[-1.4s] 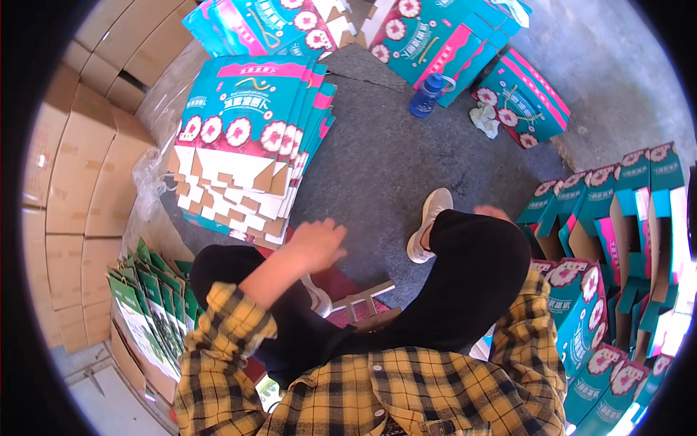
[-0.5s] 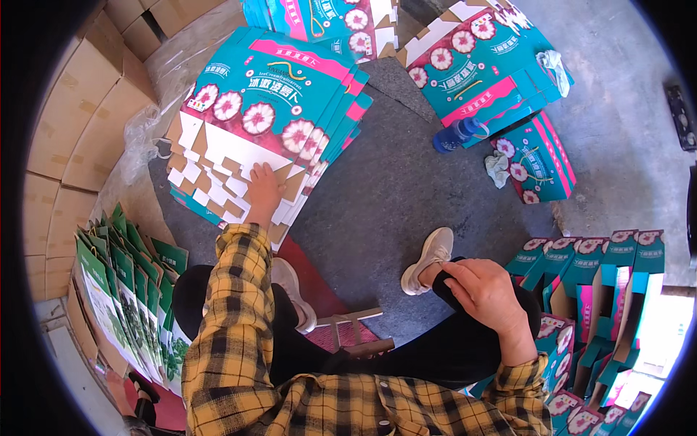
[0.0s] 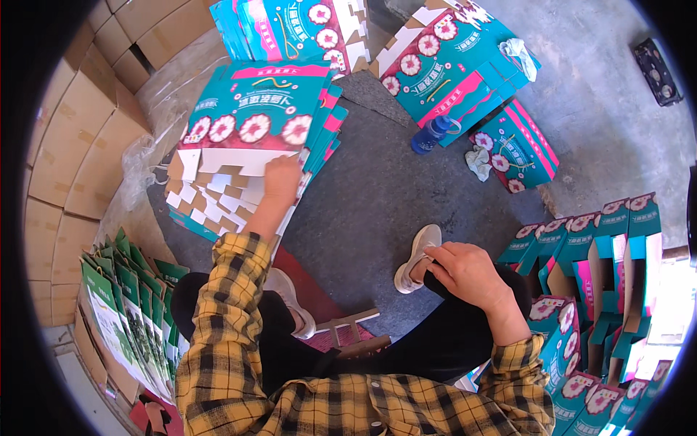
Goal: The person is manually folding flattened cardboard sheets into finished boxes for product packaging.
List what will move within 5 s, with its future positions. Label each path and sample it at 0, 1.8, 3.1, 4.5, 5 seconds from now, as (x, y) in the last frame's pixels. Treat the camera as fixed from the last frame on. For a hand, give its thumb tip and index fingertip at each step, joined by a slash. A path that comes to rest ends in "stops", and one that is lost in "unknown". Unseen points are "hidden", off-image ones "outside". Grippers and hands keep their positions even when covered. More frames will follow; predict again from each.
teal and pink cardboard gift box: (257, 118) (414, 224) (402, 243) (412, 208) (415, 212)
left hand: (292, 166)/(291, 164) (410, 219)/(402, 200) (373, 237)/(431, 196) (352, 240)/(352, 201) (354, 274)/(384, 243)
right hand: (435, 265)/(431, 248) (465, 225)/(453, 212) (435, 241)/(423, 240) (438, 206)/(431, 211) (438, 184)/(435, 187)

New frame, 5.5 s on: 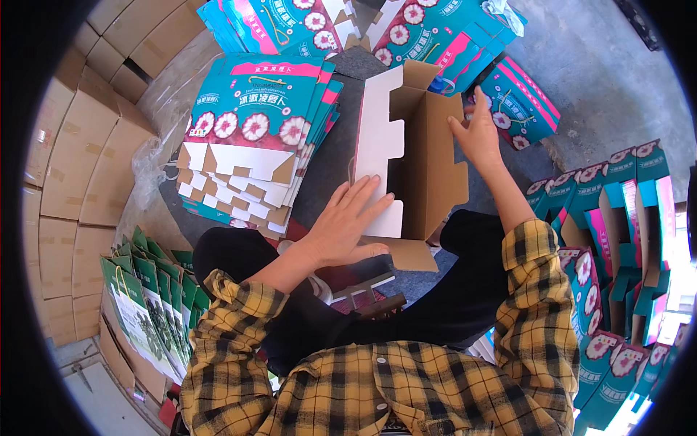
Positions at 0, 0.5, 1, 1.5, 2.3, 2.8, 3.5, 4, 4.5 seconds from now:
teal and pink cardboard gift box: (408, 163) (414, 159) (415, 160) (409, 164) (389, 149) (374, 155) (376, 153) (371, 158) (378, 191)
left hand: (387, 246)/(392, 192) (388, 252)/(391, 198) (385, 242)/(388, 223) (370, 227)/(361, 214) (337, 201)/(347, 180) (346, 178)/(329, 161) (360, 197)/(355, 165) (322, 150)/(301, 128) (280, 156)/(302, 184)
right hand: (453, 116)/(466, 100) (429, 100)/(433, 78) (437, 95)/(421, 84) (452, 115)/(451, 103) (464, 140)/(451, 127) (446, 153)/(452, 141) (421, 174)/(415, 149) (426, 148)/(433, 130) (462, 131)/(447, 153)

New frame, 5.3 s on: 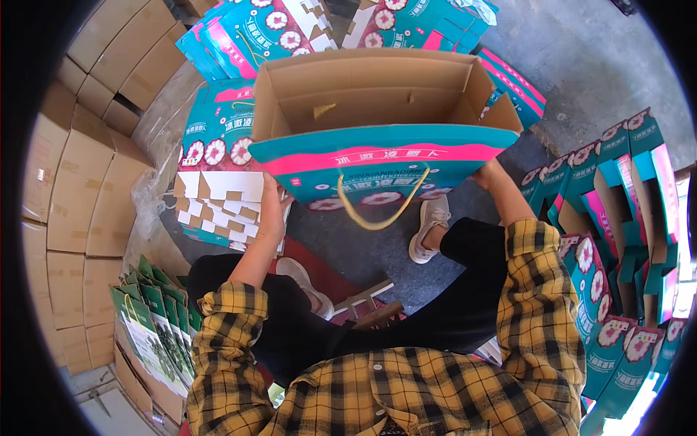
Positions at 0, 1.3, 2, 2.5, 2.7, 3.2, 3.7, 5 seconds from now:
teal and pink cardboard gift box: (381, 133) (367, 189) (365, 192) (366, 192) (369, 193) (369, 193) (364, 199) (366, 199)
left hand: (262, 168)/(283, 163) (302, 205)/(298, 191) (329, 214)/(314, 206) (313, 216)/(302, 210) (317, 223)/(307, 208) (309, 227)/(297, 227) (323, 227)/(308, 203) (326, 238)/(305, 197)
right hand: (469, 129)/(454, 136) (427, 147)/(422, 145) (405, 148)/(406, 148) (407, 136)/(420, 128) (408, 144)/(418, 131) (413, 169)/(407, 139) (402, 181)/(386, 150) (415, 181)/(418, 166)

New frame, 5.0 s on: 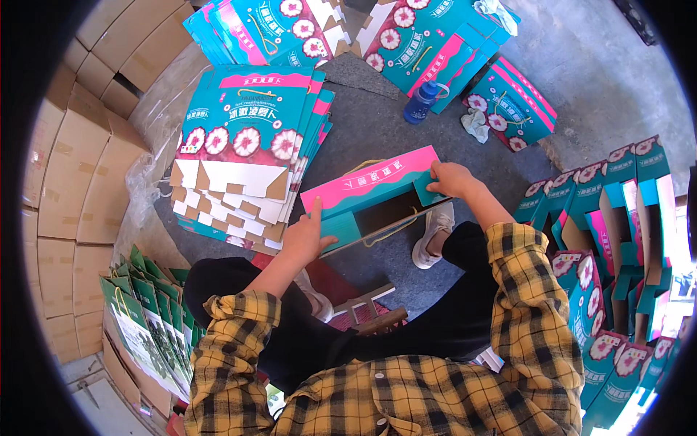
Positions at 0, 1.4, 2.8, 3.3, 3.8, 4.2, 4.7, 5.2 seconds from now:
teal and pink cardboard gift box: (379, 202) (380, 199) (382, 174) (389, 178) (385, 179) (384, 177) stops
left hand: (334, 239)/(315, 195) (331, 217)/(314, 215) (325, 185)/(309, 192) (331, 174)/(315, 168) (329, 175)/(312, 166) (329, 180)/(312, 169) (322, 187)/(314, 182) (316, 194)/(313, 179)
right hand: (430, 186)/(433, 172) (431, 184)/(445, 171) (450, 162)/(456, 158) (445, 151)/(450, 142) (455, 140)/(460, 129) (448, 141)/(451, 127) (424, 155)/(421, 131) (428, 156)/(422, 136)

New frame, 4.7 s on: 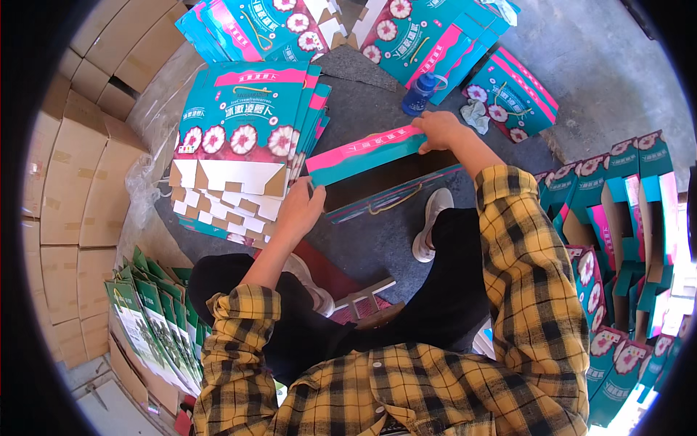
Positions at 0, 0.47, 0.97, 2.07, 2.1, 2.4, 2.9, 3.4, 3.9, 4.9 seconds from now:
left hand: (319, 185)/(311, 179) (313, 192)/(310, 177) (315, 191)/(311, 175) (341, 195)/(309, 182) (342, 195)/(310, 183) (342, 190)/(311, 183) (330, 174)/(305, 165) (332, 171)/(307, 155) (329, 166)/(311, 151) (503, 252)/(502, 241)
right hand: (422, 150)/(419, 125) (426, 150)/(420, 130) (436, 140)/(437, 120) (413, 160)/(399, 131) (414, 160)/(399, 131) (413, 156)/(400, 125) (450, 146)/(452, 154) (430, 176)/(445, 163) (433, 165)/(448, 162) (464, 155)/(465, 155)

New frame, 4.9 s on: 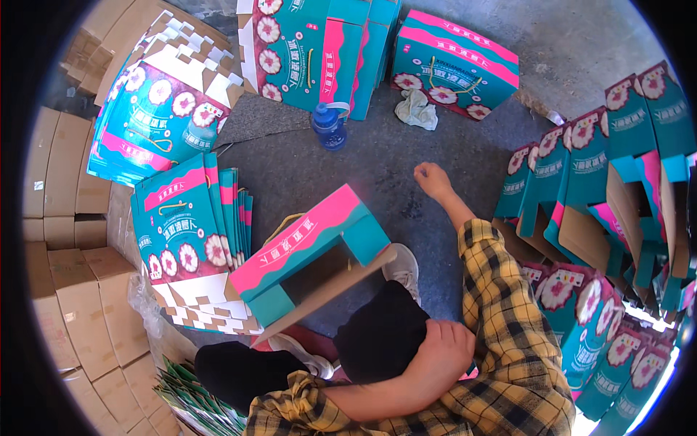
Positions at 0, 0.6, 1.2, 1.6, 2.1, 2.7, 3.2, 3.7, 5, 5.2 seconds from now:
crumpled pale green cloth: (416, 110) (423, 109) (483, 142) (512, 125) (473, 146) (415, 143) (415, 143) (415, 143) (428, 136) (433, 178)
white and light blue cloth: outside outside outside outside outside outside outside (470, 17) hidden hidden
left hand: (454, 344)/(454, 329) (456, 313)/(446, 309) (476, 341)/(473, 327) (481, 346)/(480, 329) (483, 355)/(482, 337) (479, 353)/(478, 338) (488, 335)/(483, 314) (488, 341)/(480, 326) (468, 340)/(469, 324) (466, 336)/(464, 322)
right hand: (418, 170)/(420, 167) (402, 128)/(403, 119) (503, 128)/(497, 121) (516, 137)/(516, 130) (492, 144)/(486, 143) (427, 83)/(427, 75) outside (563, 27)/outside (439, 154)/(439, 134) (439, 190)/(437, 172)

